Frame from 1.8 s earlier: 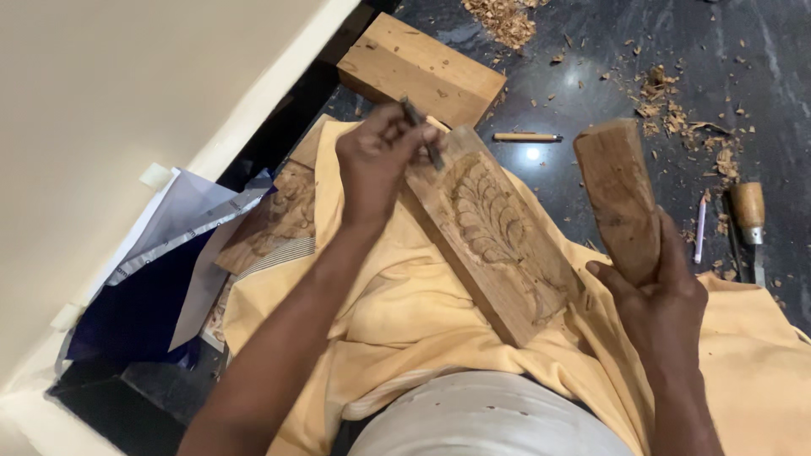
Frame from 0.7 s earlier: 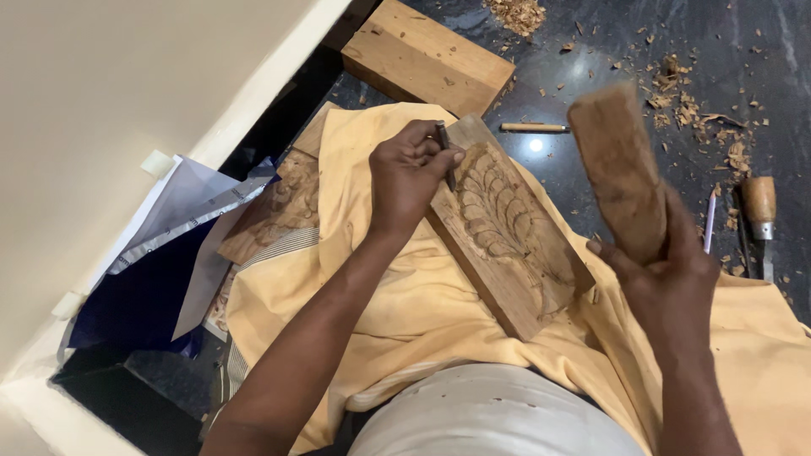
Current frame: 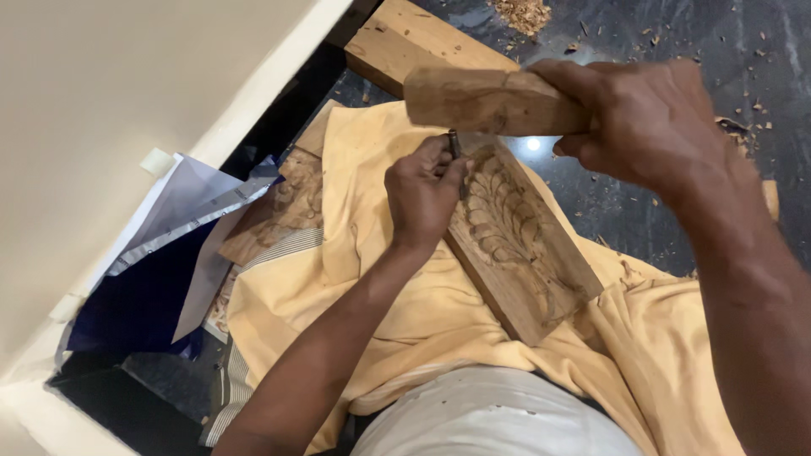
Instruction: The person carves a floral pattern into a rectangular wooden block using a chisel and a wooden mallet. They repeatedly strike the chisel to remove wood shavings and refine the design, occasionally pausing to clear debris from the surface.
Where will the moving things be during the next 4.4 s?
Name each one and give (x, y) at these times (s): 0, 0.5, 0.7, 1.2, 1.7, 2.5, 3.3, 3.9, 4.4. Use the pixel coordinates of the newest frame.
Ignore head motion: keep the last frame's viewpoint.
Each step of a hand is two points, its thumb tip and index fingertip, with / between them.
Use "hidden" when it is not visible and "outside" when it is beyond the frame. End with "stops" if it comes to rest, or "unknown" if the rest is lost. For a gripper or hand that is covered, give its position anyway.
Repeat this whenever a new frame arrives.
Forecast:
wooden mallet: (507, 103) (591, 50) (598, 48) (479, 119) (611, 64) (475, 136) (721, 41) (513, 79) (492, 107)
small all-metal chisel: (457, 160) (447, 155) (450, 159) (450, 171) (441, 156) (441, 177) (462, 151) (459, 155) (460, 157)
left hand: (467, 157)/(461, 137) (460, 148)/(451, 143) (462, 155)/(453, 138) (460, 177)/(458, 167) (449, 153)/(449, 144) (458, 170)/(456, 156) (471, 154)/(466, 149) (467, 162)/(460, 150) (468, 163)/(462, 156)
right hand: (567, 155)/(545, 76) (585, 135)/(635, 42) (576, 122)/(624, 15) (545, 148)/(554, 98) (581, 158)/(640, 108) (547, 155)/(537, 110) (648, 113)/(737, 47) (557, 144)/(596, 90) (553, 132)/(566, 99)

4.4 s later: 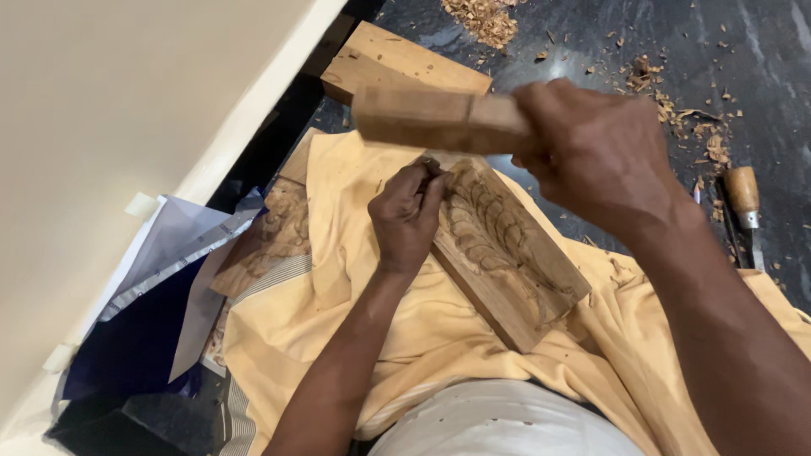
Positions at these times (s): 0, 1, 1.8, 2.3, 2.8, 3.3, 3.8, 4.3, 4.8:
wooden mallet: (454, 122) (518, 104) (632, 236) (628, 238) (623, 239) (638, 234) (686, 175) (671, 128) (569, 193)
small all-metal chisel: (432, 171) (415, 161) (411, 189) (458, 168) (469, 176) (473, 175) (478, 177) (482, 186) (470, 192)
left hand: (441, 176)/(434, 170) (410, 150)/(414, 150) (424, 187)/(418, 189) (470, 167)/(467, 163) (481, 179)/(475, 174) (478, 182)/(476, 175) (482, 196)/(484, 175) (481, 205)/(490, 185) (472, 210)/(472, 196)
right hand: (515, 140)/(521, 108) (544, 178)/(575, 126) (603, 296)/(629, 275) (600, 298)/(625, 277) (596, 299)/(621, 278) (603, 293)/(627, 275) (616, 254)/(646, 241) (591, 214)/(664, 170) (562, 266)/(612, 197)

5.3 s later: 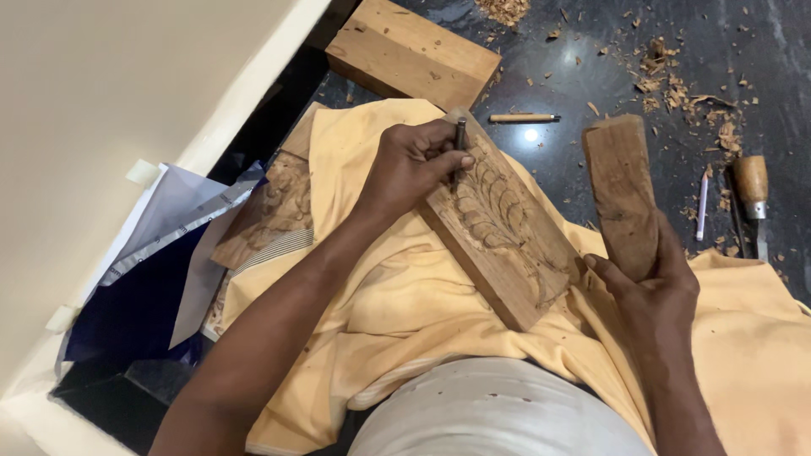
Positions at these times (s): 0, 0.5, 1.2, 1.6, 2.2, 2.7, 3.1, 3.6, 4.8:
wooden mallet: (622, 198) (663, 174) (765, 152) (755, 151) (634, 130) (570, 168) (613, 192) (653, 169) (597, 221)
small all-metal chisel: (459, 149) (474, 157) (487, 166) (471, 149) (478, 170) (479, 184) (453, 141) (467, 155) (431, 179)
left hand: (470, 157)/(468, 154) (479, 174)/(472, 161) (490, 184)/(491, 165) (478, 165)/(471, 153) (478, 187)/(482, 160) (475, 200)/(488, 181) (461, 142)/(468, 134) (473, 167)/(476, 156) (437, 176)/(441, 165)
right hand: (591, 260)/(647, 211) (613, 245)/(682, 190) (655, 218)/(733, 195) (654, 224)/(724, 200) (580, 218)/(658, 153) (565, 239)/(613, 166) (587, 258)/(652, 196) (603, 244)/(683, 178) (577, 281)/(624, 226)

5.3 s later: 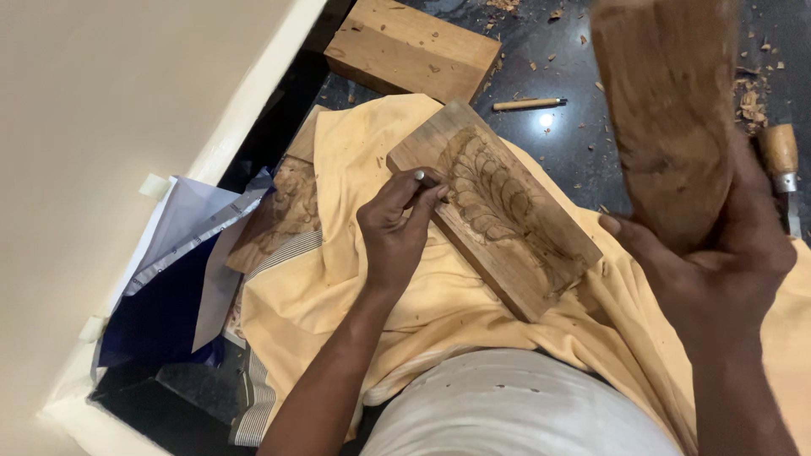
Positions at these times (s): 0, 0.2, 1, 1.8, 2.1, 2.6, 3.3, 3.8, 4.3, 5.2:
wooden mallet: (667, 120) (474, 150) (609, 82) (451, 55) (430, 116) (444, 110) (637, 82) (644, 93) (628, 97) (619, 32)
small all-metal chisel: (430, 184) (419, 181) (412, 171) (426, 163) (422, 173) (430, 179) (428, 156) (432, 164) (425, 169) (425, 167)
left hand: (439, 189)/(439, 180) (431, 189)/(433, 179) (420, 168)/(423, 165) (435, 173)/(436, 167) (427, 175)/(430, 167) (429, 180)/(435, 172) (442, 161)/(439, 159) (443, 169)/(444, 155) (435, 173)/(427, 164) (434, 168)/(423, 165)
right hand: (610, 218)/(704, 136) (544, 203)/(534, 119) (582, 164)/(660, 64) (518, 131)/(509, 25) (512, 158)/(472, 91) (520, 144)/(481, 84) (603, 168)/(673, 79) (609, 180)/(681, 85) (599, 184)/(671, 85) (566, 100)/(600, 22)

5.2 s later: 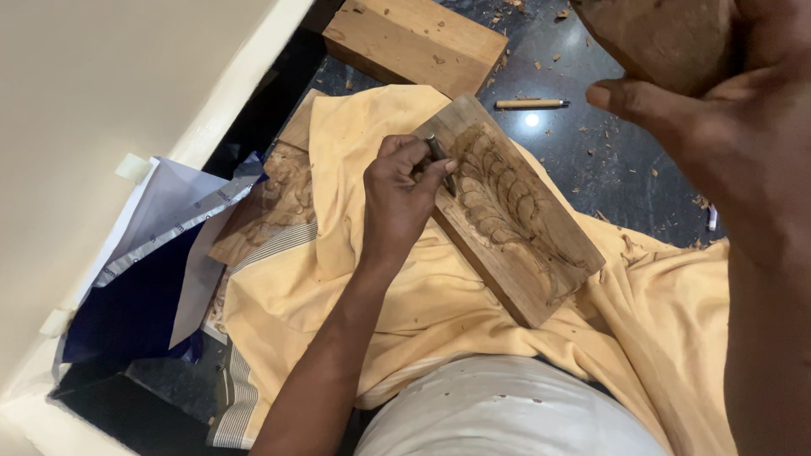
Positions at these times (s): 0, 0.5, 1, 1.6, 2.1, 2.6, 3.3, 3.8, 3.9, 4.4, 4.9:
wooden mallet: (665, 35) (488, 88) (488, 65) (484, 47) (502, 89) (663, 161) (688, 161) (702, 156) (769, 143) (569, 168) (633, 198)
small all-metal chisel: (441, 162) (440, 161) (437, 165) (437, 164) (447, 173) (445, 175) (462, 164) (491, 172) (500, 174) (479, 165) (458, 157)
left hand: (450, 164)/(438, 160) (450, 162)/(442, 157) (446, 166)/(440, 161) (444, 166)/(439, 165) (457, 180)/(446, 180) (454, 181)/(456, 177) (468, 175)/(460, 174) (480, 189)/(483, 181) (488, 183)/(490, 179) (467, 178)/(472, 179) (470, 160)/(465, 159)
right hand: (602, 102)/(648, 24) (543, 151)/(527, 50) (551, 128)/(534, 29) (538, 119)/(529, 22) (558, 154)/(550, 61) (632, 243)/(695, 171) (647, 247)/(726, 175) (664, 250)/(751, 188) (687, 245)/(735, 218) (599, 242)/(634, 162) (615, 269)/(676, 203)

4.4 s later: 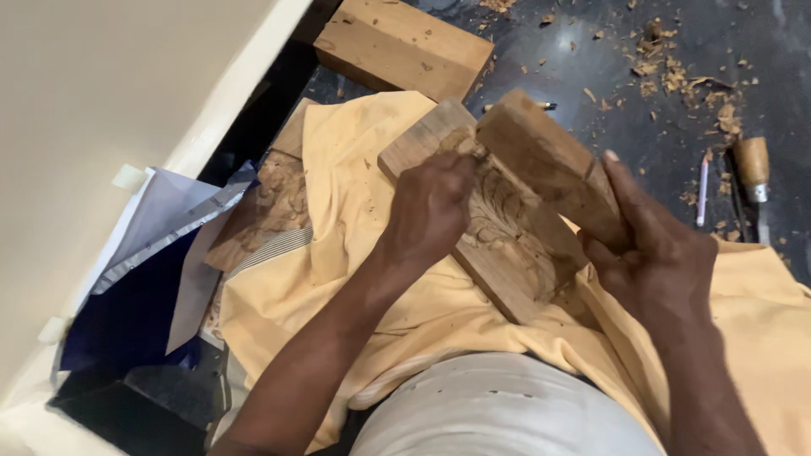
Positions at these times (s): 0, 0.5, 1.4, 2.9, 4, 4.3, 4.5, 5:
wooden mallet: (558, 171) (620, 200) (579, 145) (665, 161) (665, 161) (665, 161) (665, 161) (639, 177)
small all-metal chisel: (469, 168) (449, 160) (370, 135) (579, 156) stops
thin wooden-handled carving tool: (537, 106) (537, 106) (537, 106) (607, 106) (577, 144) (536, 155) (536, 85) (511, 114)
left hand: (459, 181)/(463, 182) (462, 163)/(457, 162) (384, 136)/(386, 126) (590, 95)/(602, 101) (583, 165)/(569, 122) (560, 143)/(569, 134) (546, 83)/(558, 70) (515, 124)/(526, 116)
right hand: (588, 243)/(620, 164) (604, 269)/(662, 205) (574, 194)/(596, 166) (653, 173)/(698, 137) (582, 200)/(587, 201) (547, 217)/(558, 224) (607, 205)/(620, 199) (621, 225)/(653, 219)

